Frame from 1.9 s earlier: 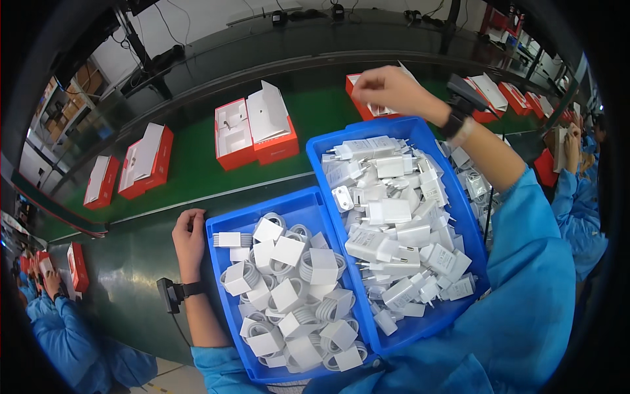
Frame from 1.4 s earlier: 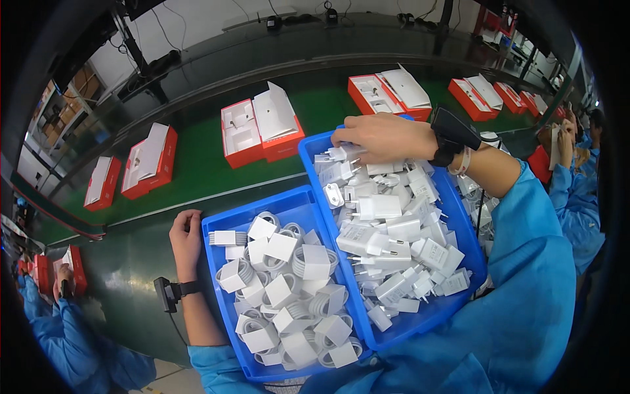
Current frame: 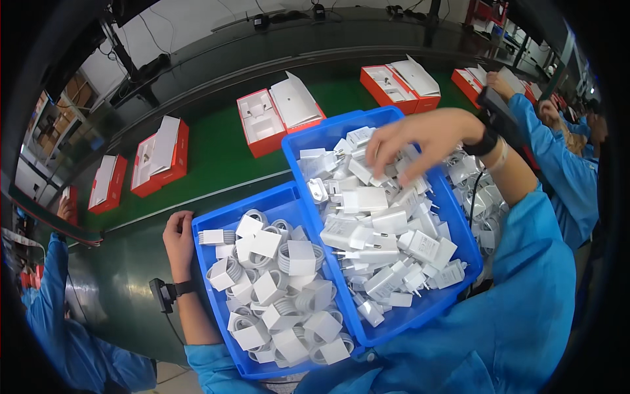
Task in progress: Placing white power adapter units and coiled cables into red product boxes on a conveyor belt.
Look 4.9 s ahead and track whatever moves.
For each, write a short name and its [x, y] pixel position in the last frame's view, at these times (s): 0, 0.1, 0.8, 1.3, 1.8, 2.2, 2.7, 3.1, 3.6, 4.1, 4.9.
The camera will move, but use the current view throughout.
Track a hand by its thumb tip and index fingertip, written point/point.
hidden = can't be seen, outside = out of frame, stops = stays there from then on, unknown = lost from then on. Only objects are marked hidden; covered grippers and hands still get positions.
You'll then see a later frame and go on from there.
white power adapter: [365, 171] [365, 171] [325, 107] [288, 90] [281, 100] [291, 96] [291, 96] [291, 96] [291, 96] [291, 96] hidden
white power adapter: hidden hidden [365, 138] [365, 138] [365, 138] [365, 138] [365, 138] [365, 138] [365, 138] [360, 143] [301, 95]
coiled white cable: [265, 244] [265, 244] [265, 244] [265, 244] [265, 244] [264, 245] [290, 96] [339, 107] [352, 108] [360, 102] hidden
right hand: [397, 181]/[377, 168] [389, 171]/[368, 160] [342, 112]/[328, 96] [298, 92]/[283, 76] [281, 109]/[281, 106] [266, 256]/[286, 231] [300, 110]/[284, 91] [348, 113]/[335, 103] [358, 111]/[352, 105] [370, 141]/[350, 146] [313, 101]/[294, 72]

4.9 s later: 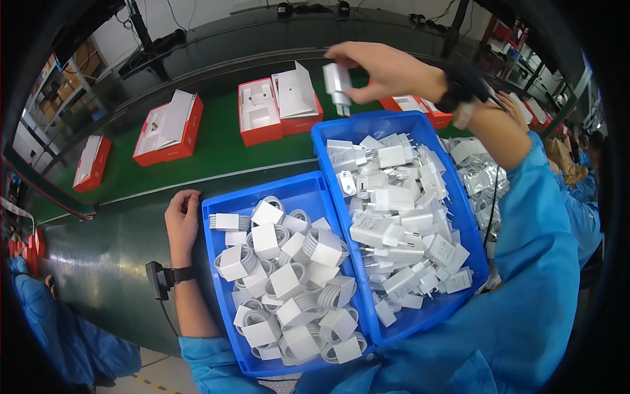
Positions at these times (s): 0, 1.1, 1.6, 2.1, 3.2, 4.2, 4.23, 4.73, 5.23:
white power adapter: [337, 86] [283, 92] [301, 88] [301, 88] hidden hidden hidden hidden hidden
white power adapter: [394, 200] [394, 200] [394, 200] [394, 200] [394, 200] [394, 200] [394, 200] [394, 200] [403, 181]
coiled white cable: [265, 240] [265, 240] [265, 240] [267, 244] [333, 110] [363, 109] [365, 109] [381, 106] [381, 106]
left hand: [195, 194]/[198, 195] [198, 196]/[200, 195] [195, 195]/[198, 194] [194, 195]/[197, 195] [186, 200]/[190, 201] [176, 202]/[176, 198] [176, 202]/[176, 198] [180, 200]/[183, 199] [175, 207]/[175, 202]
right hand: [349, 93]/[333, 62] [290, 95]/[287, 89] [266, 226]/[263, 219] [281, 238]/[261, 244] [345, 118]/[334, 103] [388, 124]/[376, 116] [387, 136]/[374, 126] [408, 214]/[390, 191] [400, 206]/[371, 180]

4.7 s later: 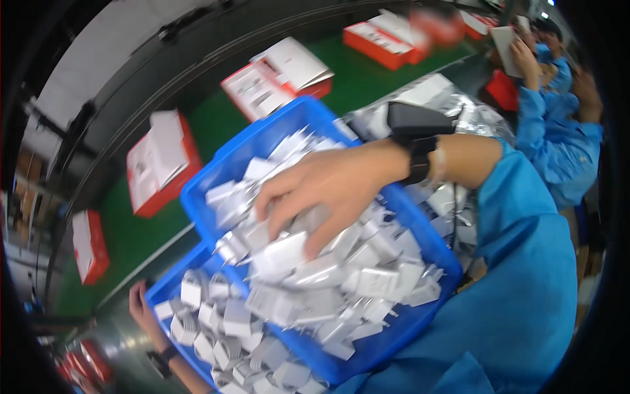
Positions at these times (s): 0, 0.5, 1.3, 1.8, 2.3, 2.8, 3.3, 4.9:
white power adapter: [281, 256] [278, 242] [188, 71] [162, 119] [184, 125] [156, 157] [156, 157] hidden
coiled white cable: [192, 291] [192, 291] [192, 291] [192, 291] [192, 291] [192, 291] [171, 284] hidden
right hand: [316, 254]/[284, 236] [299, 254]/[251, 242] [206, 92]/[187, 68] [162, 117]/[156, 105] [190, 121]/[182, 113] [186, 292]/[190, 278] [197, 292]/[190, 283] [251, 201]/[233, 187]

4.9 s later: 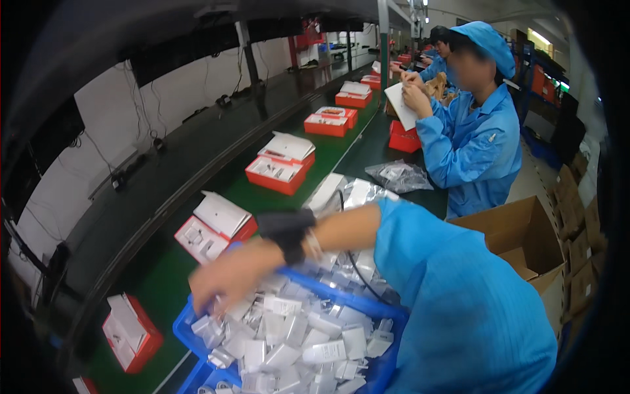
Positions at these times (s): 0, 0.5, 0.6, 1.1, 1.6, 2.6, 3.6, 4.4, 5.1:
white power adapter: hidden hidden hidden [213, 329] [126, 295] [126, 292] [146, 273] [150, 271] [178, 244]
right hand: [220, 318]/[205, 312] [257, 379]/[235, 374] [257, 378]/[232, 374] [232, 345]/[200, 333] [120, 299]/[113, 289] [111, 287]/[118, 294] [145, 284]/[141, 266] [148, 280]/[147, 277] outside

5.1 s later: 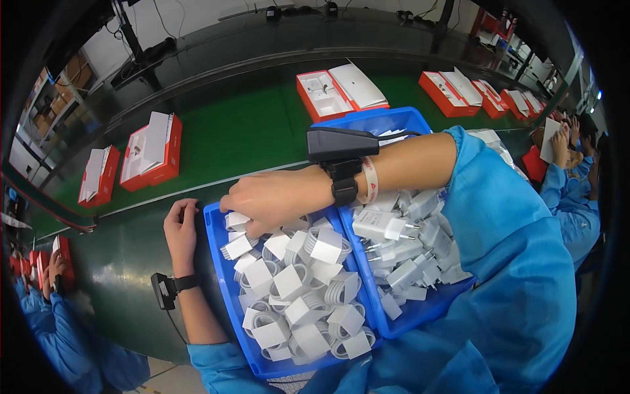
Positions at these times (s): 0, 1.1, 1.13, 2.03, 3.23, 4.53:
coiled white cable: [237, 219] [355, 99] [356, 102] [403, 103] hidden hidden
left hand: [191, 203]/[195, 202] [188, 203]/[192, 202] [186, 205]/[190, 204] [343, 370]/[337, 368] [350, 362]/[343, 363] [354, 361]/[347, 365]
right hand: [254, 227]/[237, 209] [356, 105]/[352, 102] [357, 103]/[352, 101] [388, 160]/[365, 155] [387, 164]/[360, 147] [389, 161]/[366, 140]

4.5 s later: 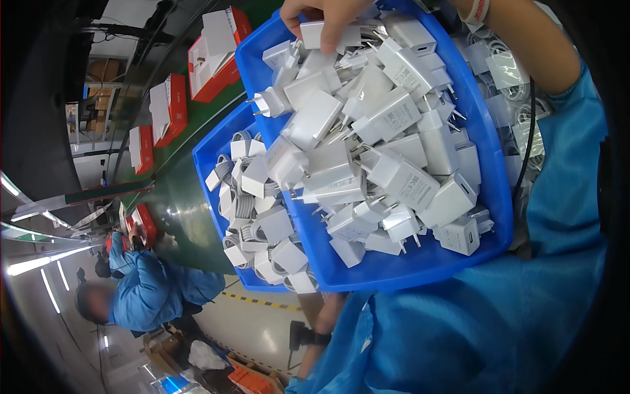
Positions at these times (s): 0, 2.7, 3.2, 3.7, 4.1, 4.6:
white power adapter: [328, 35] hidden outside outside outside outside
left hand: [360, 285]/[356, 287] [359, 297]/[348, 280] [350, 282]/[344, 275] [340, 271]/[333, 265] [349, 269]/[347, 264] [308, 331]/[312, 326]

